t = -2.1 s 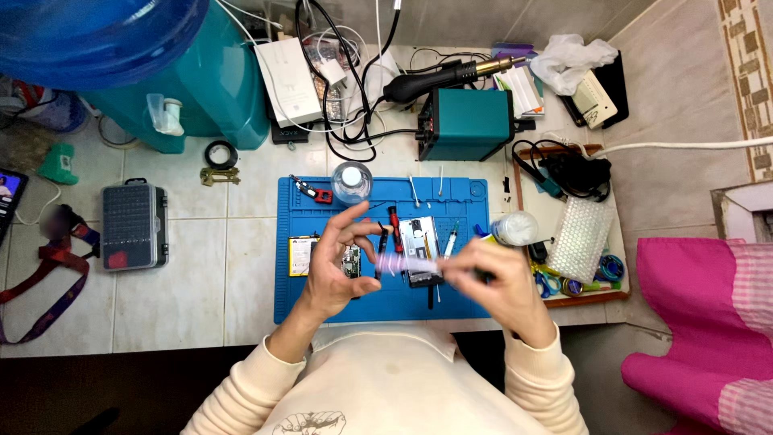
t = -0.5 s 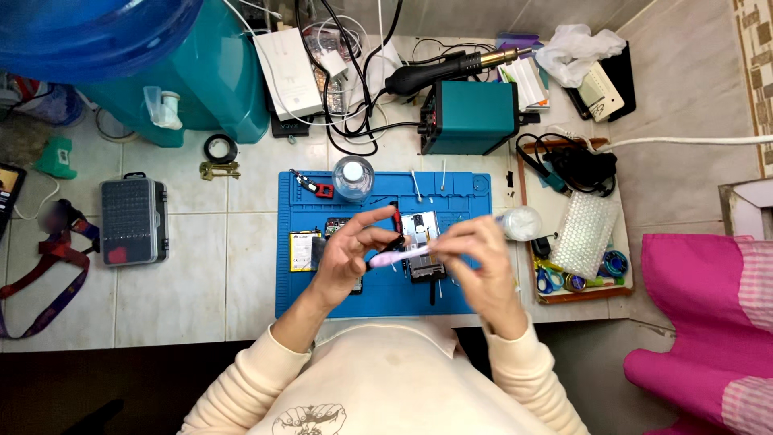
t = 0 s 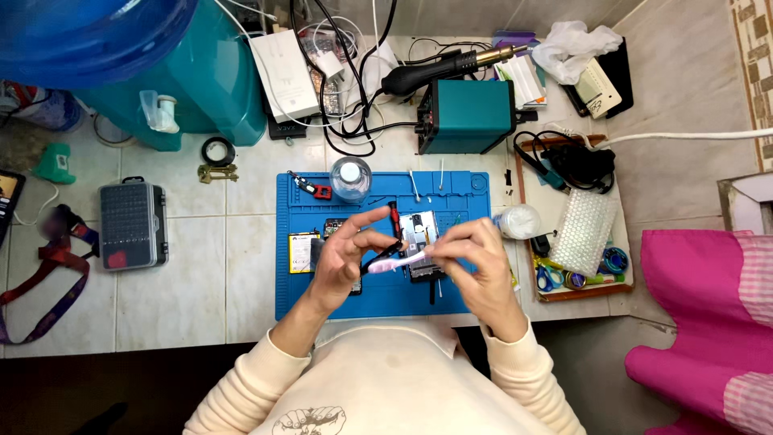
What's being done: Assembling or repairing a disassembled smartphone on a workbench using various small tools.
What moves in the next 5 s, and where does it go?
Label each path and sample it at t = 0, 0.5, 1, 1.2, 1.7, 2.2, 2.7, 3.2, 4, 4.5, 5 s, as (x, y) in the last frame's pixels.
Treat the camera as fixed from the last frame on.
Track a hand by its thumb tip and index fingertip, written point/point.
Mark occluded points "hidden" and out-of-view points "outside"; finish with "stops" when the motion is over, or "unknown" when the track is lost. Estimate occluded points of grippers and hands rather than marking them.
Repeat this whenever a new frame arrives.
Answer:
pink and white toothbrush: (419, 256) (452, 227) (447, 237) (450, 236) (468, 226) (441, 233) (411, 274) (398, 290) (401, 296) stops
thin black and white phone cover strip: (380, 256) (384, 264) (382, 260) (382, 259) (383, 261) (381, 253) (363, 232) (363, 239) (368, 244) (390, 255) (387, 256)
white cotton swab: (387, 261) (387, 261) (387, 261) (387, 261) (387, 261) (387, 261) (387, 261) (387, 261) (369, 258) (417, 257) (363, 308)
left hand: (345, 278)/(385, 208) (362, 285)/(391, 220) (346, 265)/(403, 228) (343, 266)/(403, 226) (355, 275)/(398, 218) (366, 288)/(374, 207) (359, 264)/(351, 195) (361, 278)/(347, 199) (372, 285)/(350, 209) (392, 295)/(374, 218) (390, 301)/(369, 220)
right hand: (434, 255)/(430, 252) (465, 230)/(460, 228) (460, 236)/(458, 230) (457, 240)/(457, 233) (478, 227)/(474, 220) (450, 242)/(445, 238) (423, 270)/(421, 258) (401, 301)/(404, 294) (388, 271)/(393, 273) (422, 244)/(421, 236) (389, 285)/(397, 280)

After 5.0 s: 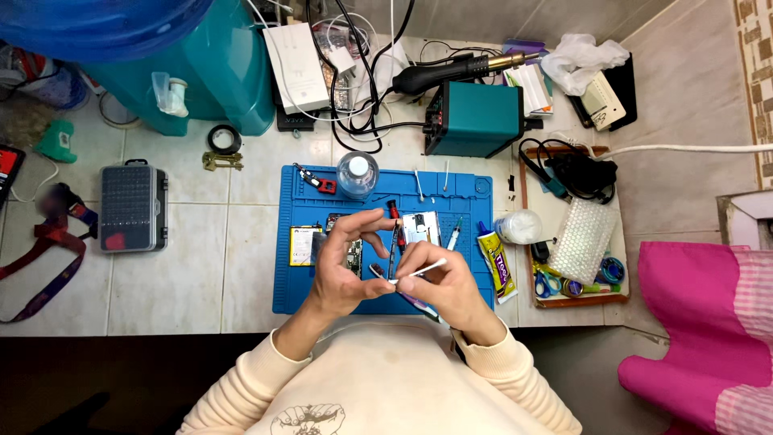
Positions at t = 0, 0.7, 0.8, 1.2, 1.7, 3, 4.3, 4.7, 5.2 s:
white cotton swab: (418, 272) (419, 234) (426, 226) (422, 228) (411, 234) (418, 234) (423, 209) (456, 215) (437, 220)
left hand: (395, 295)/(377, 214) (391, 295)/(381, 215) (392, 298)/(383, 218) (384, 297)/(388, 217) (386, 296)/(406, 232) (366, 256)/(410, 229) (367, 256)/(410, 230) (358, 251)/(407, 226) (362, 244)/(406, 227)
right hand: (394, 280)/(401, 276) (403, 247)/(410, 247) (404, 241)/(412, 239) (410, 242)/(413, 237) (413, 241)/(413, 239) (419, 234)/(417, 237) (414, 234)/(417, 233) (433, 230)/(436, 229) (423, 242)/(427, 236)

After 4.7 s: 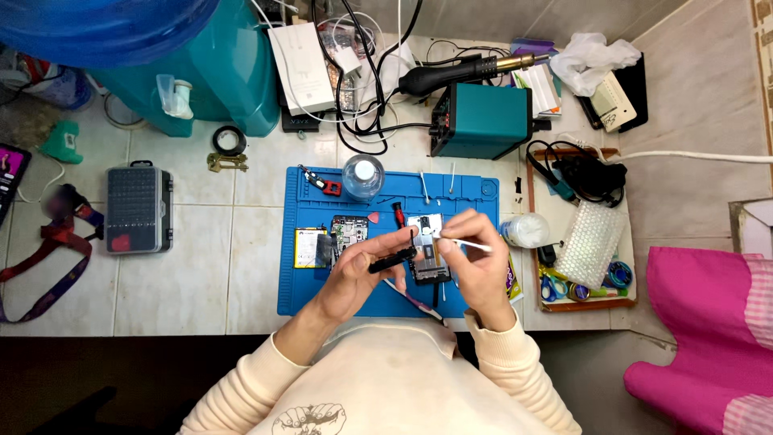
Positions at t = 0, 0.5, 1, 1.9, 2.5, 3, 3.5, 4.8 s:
thin black and white phone cover strip: (391, 260) (392, 254) (392, 260) (394, 268) (396, 267) (396, 266) (375, 255) (391, 263)
white cotton swab: (464, 243) (440, 246) (440, 248) (446, 241) (427, 251) (428, 264) (441, 270) (435, 249)
left hand: (361, 257)/(411, 230) (365, 249)/(410, 231) (366, 257)/(410, 234) (367, 265)/(415, 243) (399, 309)/(379, 218) (402, 309)/(375, 222) (337, 262)/(386, 215) (378, 303)/(384, 215)
right hand: (437, 236)/(440, 235) (426, 246)/(431, 240) (421, 247)/(426, 247) (426, 240)/(431, 240) (412, 247)/(412, 244) (409, 257)/(411, 262) (429, 267)/(428, 271) (424, 243)/(425, 243)

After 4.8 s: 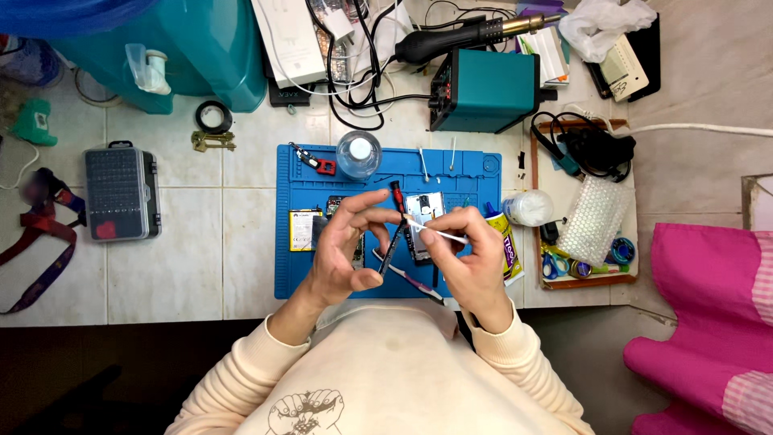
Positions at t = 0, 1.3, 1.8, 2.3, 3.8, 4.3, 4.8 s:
thin black and white phone cover strip: (391, 248) (398, 246) (396, 240) (396, 245) (376, 260) (404, 249) (406, 231)
white cotton swab: (437, 232) (432, 243) (428, 265) (428, 250) (391, 259) (439, 233) (447, 196)
left hand: (378, 290)/(383, 196) (394, 292)/(387, 198) (393, 287)/(382, 195) (391, 291)/(383, 199) (353, 249)/(412, 221) (375, 260)/(407, 206) (415, 259)/(413, 191)
right hand: (426, 226)/(427, 226) (418, 237)/(421, 238) (407, 266)/(415, 272) (411, 246)/(418, 255) (394, 260)/(389, 257) (428, 236)/(425, 234) (454, 222)/(435, 221)

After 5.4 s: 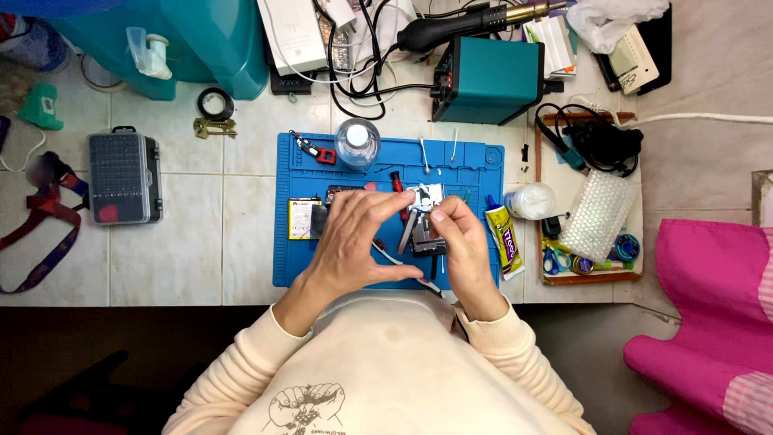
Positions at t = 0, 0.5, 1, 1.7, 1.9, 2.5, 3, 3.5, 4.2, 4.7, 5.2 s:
pink and white toothbrush: (408, 271) (408, 271) (408, 271) (408, 271) (408, 271) (408, 271) (408, 271) (390, 255) (421, 239) (449, 231) (437, 237)
thin black and white phone cover strip: (408, 230) (403, 244) (376, 228) (375, 231) (375, 234) (358, 215) (361, 218) (362, 221) (388, 237) (380, 244) (374, 252)
white cotton swab: (429, 205) (418, 202) (444, 195) (400, 221) (410, 230) (418, 238) (404, 224) (396, 240) stops
left hand: (424, 275)/(414, 192) (417, 295)/(415, 208) (400, 278)/(381, 194) (392, 274)/(371, 185) (394, 278)/(374, 192) (382, 256)/(352, 180) (380, 258)/(356, 181) (385, 265)/(357, 179) (404, 285)/(388, 199) (361, 288)/(405, 214) (349, 286)/(414, 235)
right hand: (436, 212)/(433, 220) (428, 219)/(428, 226) (438, 213)/(420, 213) (444, 209)/(418, 215) (451, 212)/(417, 204) (413, 234)/(414, 225) (394, 238)/(398, 226) (391, 260)/(399, 257) (423, 245)/(421, 234) (452, 230)/(442, 216) (435, 240)/(438, 237)

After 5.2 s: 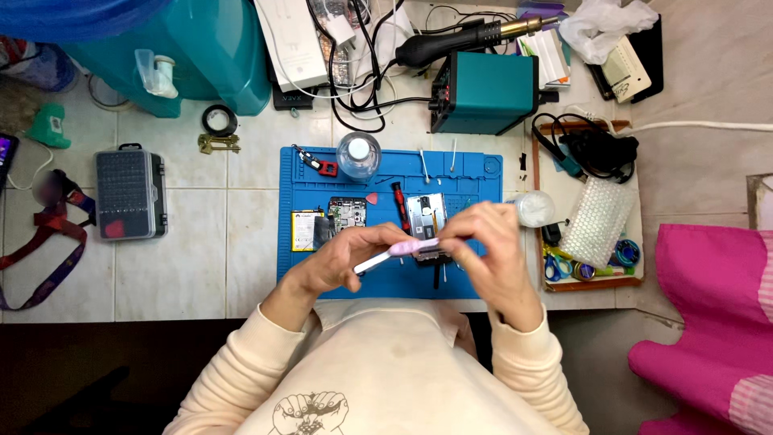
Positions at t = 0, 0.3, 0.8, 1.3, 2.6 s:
pink and white toothbrush: (436, 242) (431, 254) (435, 257) (439, 254) (388, 265)
thin black and white phone cover strip: (376, 260) (378, 265) (386, 264) (379, 260) (365, 229)
left hand: (351, 294)/(414, 242) (350, 302)/(413, 247) (358, 301)/(418, 247) (348, 300)/(412, 242) (368, 281)/(381, 194)
right hand: (435, 247)/(438, 243) (435, 252)/(436, 250) (437, 250)/(438, 248) (437, 253)/(438, 251) (386, 267)/(394, 256)

